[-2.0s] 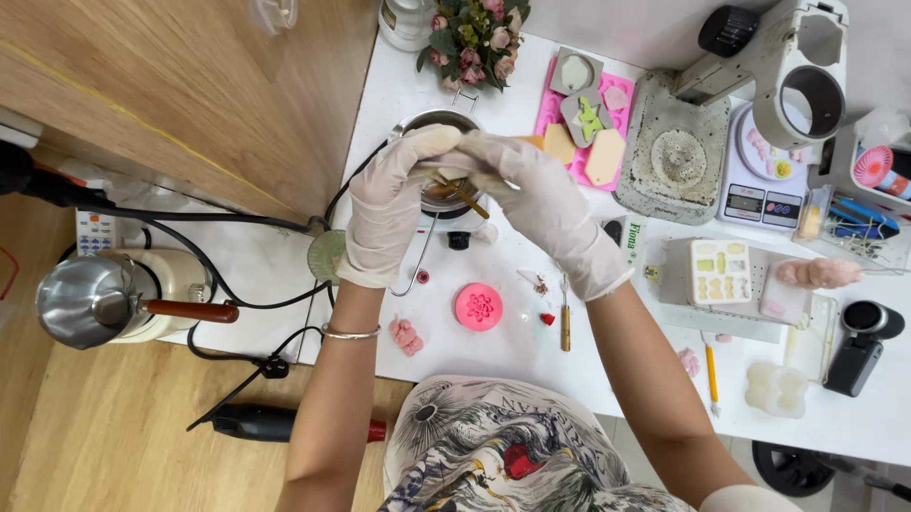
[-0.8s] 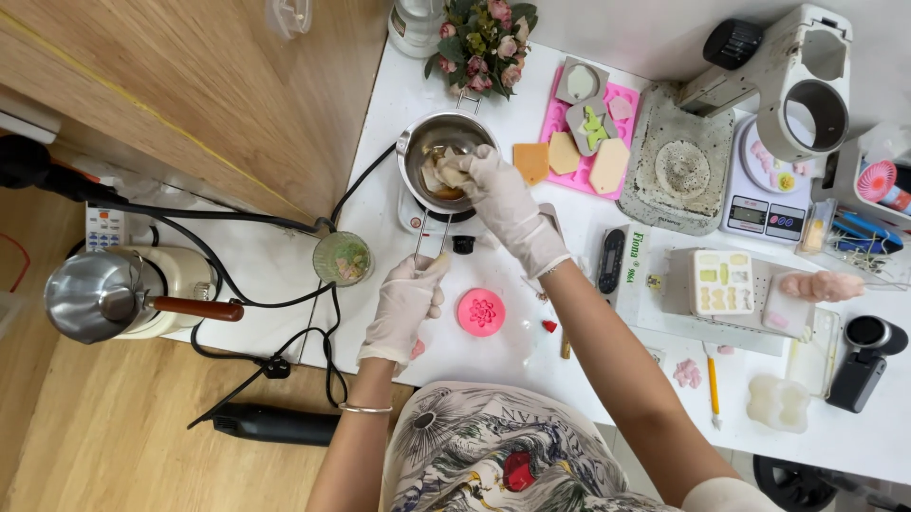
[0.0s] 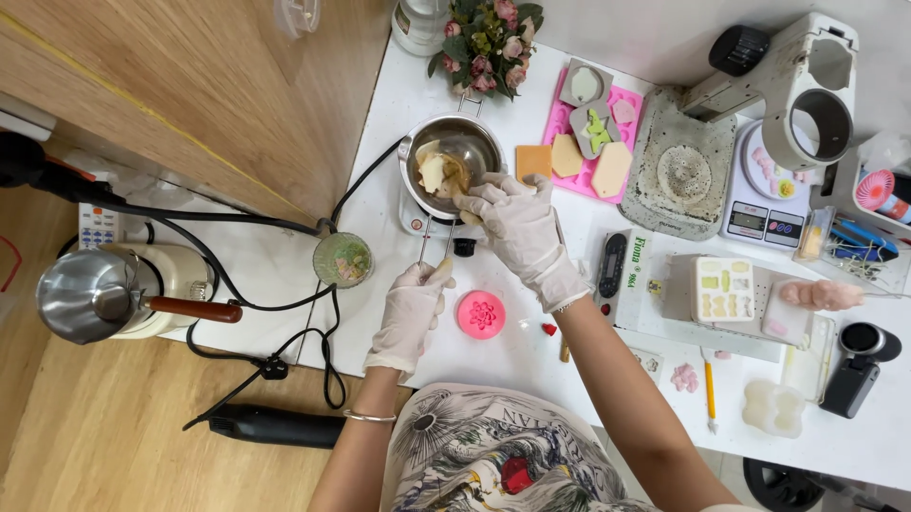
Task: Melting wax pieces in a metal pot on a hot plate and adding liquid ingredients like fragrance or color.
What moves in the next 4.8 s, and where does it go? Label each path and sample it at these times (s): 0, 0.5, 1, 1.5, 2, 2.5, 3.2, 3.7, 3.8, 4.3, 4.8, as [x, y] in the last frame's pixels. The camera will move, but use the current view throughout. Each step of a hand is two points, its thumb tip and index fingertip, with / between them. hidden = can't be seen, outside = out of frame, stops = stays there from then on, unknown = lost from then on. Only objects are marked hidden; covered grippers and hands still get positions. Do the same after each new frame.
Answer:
right hand: [475, 227]/[458, 200] [470, 224]/[455, 202] [475, 216]/[460, 196] [465, 216]/[450, 198] [472, 214]/[460, 193] [468, 253]/[467, 259] [490, 250]/[515, 245] [470, 210]/[457, 190] [468, 224]/[461, 207] [459, 236]/[438, 215] [465, 232]/[448, 211]

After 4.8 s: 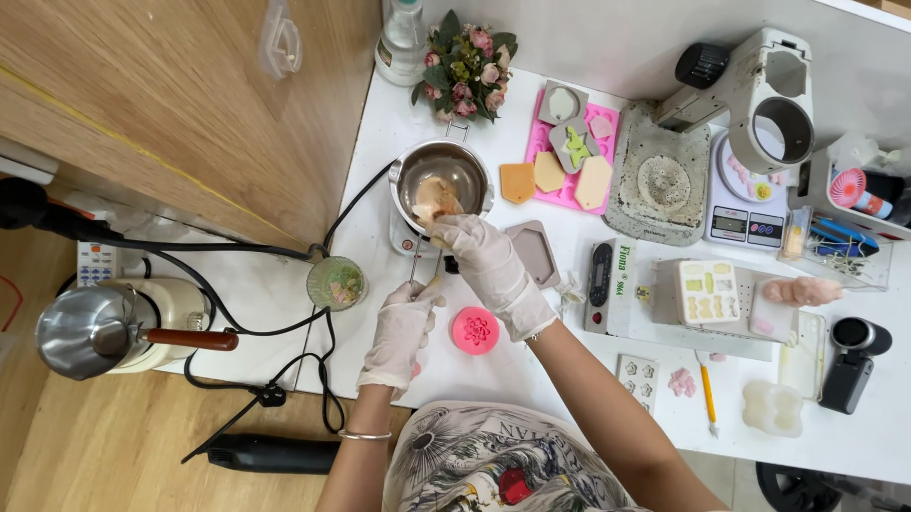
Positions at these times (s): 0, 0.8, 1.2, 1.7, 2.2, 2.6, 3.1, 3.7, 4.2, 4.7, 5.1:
gold stirring spoon: [433, 225] [461, 220] [452, 212] [448, 227] [456, 214] [460, 217] [434, 219] [433, 224] [460, 227] [465, 211] [461, 213]
right hand: [453, 247]/[435, 227] [481, 250]/[463, 230] [469, 253]/[445, 230] [470, 251]/[446, 229] [466, 250]/[450, 223] [473, 252]/[454, 224] [459, 253]/[431, 236] [452, 248]/[436, 236] [478, 243]/[456, 228] [491, 201]/[486, 201] [487, 200]/[481, 198]

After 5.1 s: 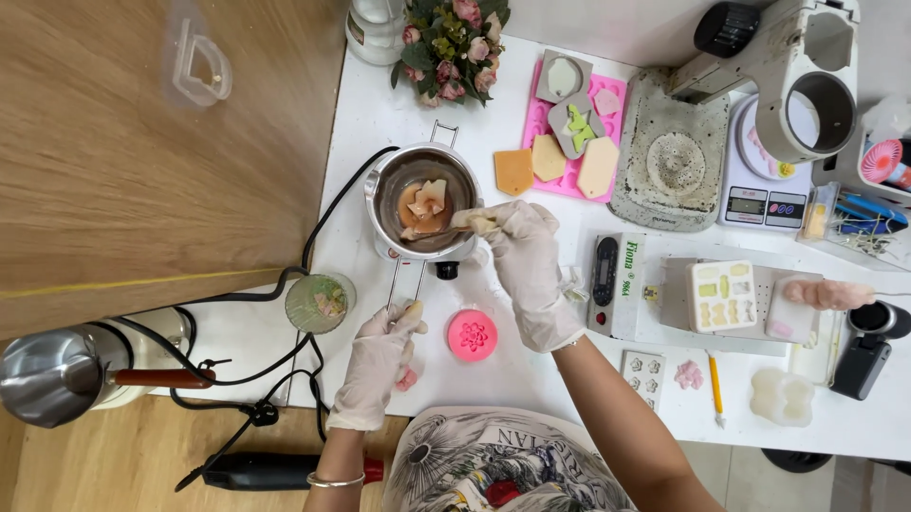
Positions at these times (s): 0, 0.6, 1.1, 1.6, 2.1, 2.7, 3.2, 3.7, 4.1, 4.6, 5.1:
gold stirring spoon: [447, 230] [459, 218] [445, 245] [446, 252] [462, 246] [454, 224] [477, 233] [486, 213] [484, 218] [487, 211] [487, 205]
small dye bottle with blue label and red neck: hidden hidden hidden hidden [411, 317] [411, 335] [420, 346] [376, 254] [383, 249] [374, 232] [374, 201]
left hand: [417, 308]/[423, 325] [416, 320]/[421, 312] [420, 308]/[423, 324] [416, 319]/[415, 327] [407, 375]/[392, 353] [426, 338]/[403, 326] [436, 354]/[417, 334] [393, 271]/[349, 259] [395, 262]/[373, 228] [387, 241]/[361, 213] [395, 212]/[371, 161]
right hand: [475, 218]/[468, 215] [490, 240]/[465, 217] [467, 281]/[445, 263] [478, 278]/[442, 261] [491, 244]/[490, 238] [480, 225]/[471, 216] [507, 246]/[497, 234] [565, 209]/[546, 204] [569, 205]/[559, 212] [583, 201]/[553, 199] [585, 190]/[558, 191]

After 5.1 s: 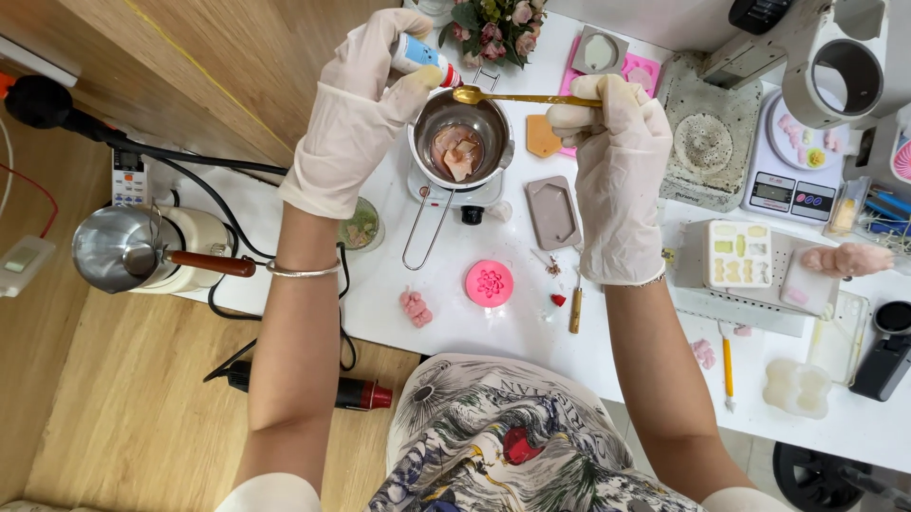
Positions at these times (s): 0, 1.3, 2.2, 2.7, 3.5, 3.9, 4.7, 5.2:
gold stirring spoon: [524, 98] [524, 95] [523, 94] [525, 94] [500, 125] [487, 125] stops
small dye bottle with blue label and red neck: [424, 60] [440, 46] [440, 47] [441, 46] [372, 181] [363, 259] [395, 298] [400, 281]
left hand: [441, 77]/[425, 31] [457, 63]/[455, 12] [453, 60]/[461, 15] [456, 58]/[430, 44] [357, 177]/[366, 135] [351, 244]/[364, 241] [396, 276]/[389, 278] [400, 260]/[391, 268]
right hand: [619, 82]/[593, 88] [622, 79]/[593, 84] [620, 77]/[595, 82] [621, 76]/[594, 83] [555, 98]/[535, 110] [541, 97]/[524, 112] [528, 92]/[513, 106] [529, 94]/[514, 107]

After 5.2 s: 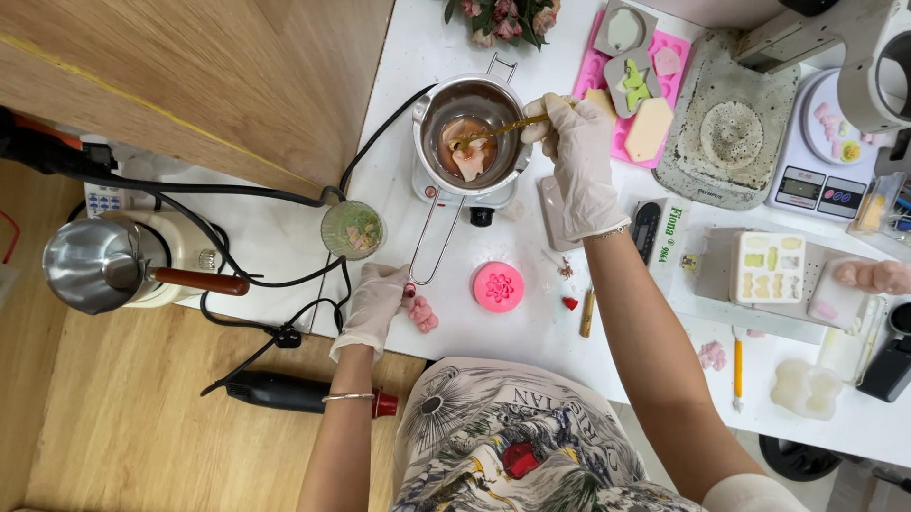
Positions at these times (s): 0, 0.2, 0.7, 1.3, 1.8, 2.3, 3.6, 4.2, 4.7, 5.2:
gold stirring spoon: [503, 129] [501, 130] [497, 131] [492, 128] [511, 129] [520, 119] [528, 134] [533, 140] stops
left hand: [407, 268]/[397, 275] [406, 268]/[390, 273] [392, 259]/[387, 273] [375, 261]/[383, 277] [380, 271]/[382, 290] [389, 282]/[387, 299] [475, 230]/[476, 241] stops
right hand: [550, 98]/[534, 111] [539, 100]/[526, 111] [542, 97]/[526, 111] [529, 94]/[513, 108] [567, 96]/[547, 110] [579, 95]/[555, 111] [589, 123]/[569, 127] [573, 117]/[559, 132] [577, 107]/[566, 120] [578, 106]/[564, 121]

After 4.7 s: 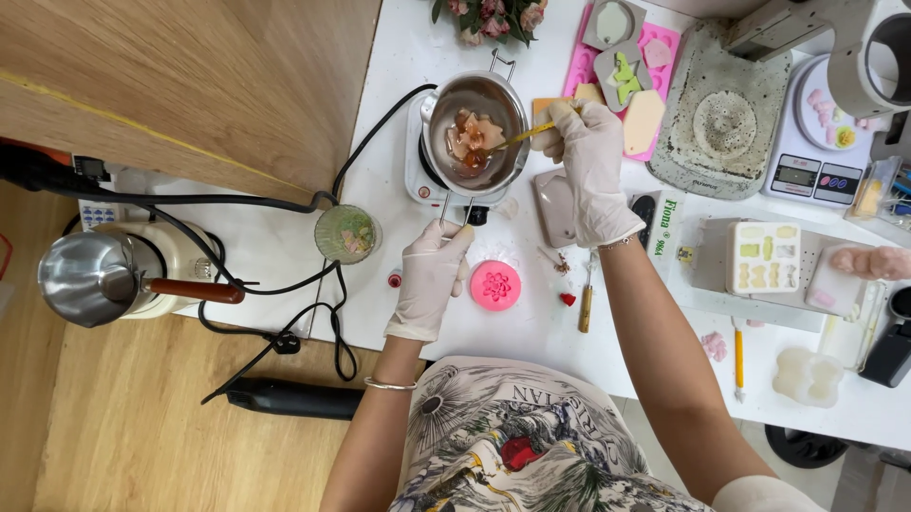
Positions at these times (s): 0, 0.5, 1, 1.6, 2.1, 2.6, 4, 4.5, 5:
gold stirring spoon: [522, 137] [524, 134] [529, 130] [530, 125] [523, 131] [522, 121] stops
right hand: [562, 102]/[551, 115] [563, 101]/[550, 116] [553, 107]/[542, 118] [554, 99]/[543, 114] [549, 93]/[536, 111] [556, 91]/[543, 109] [542, 94]/[532, 112] [543, 80]/[532, 98] [541, 87]/[535, 104]

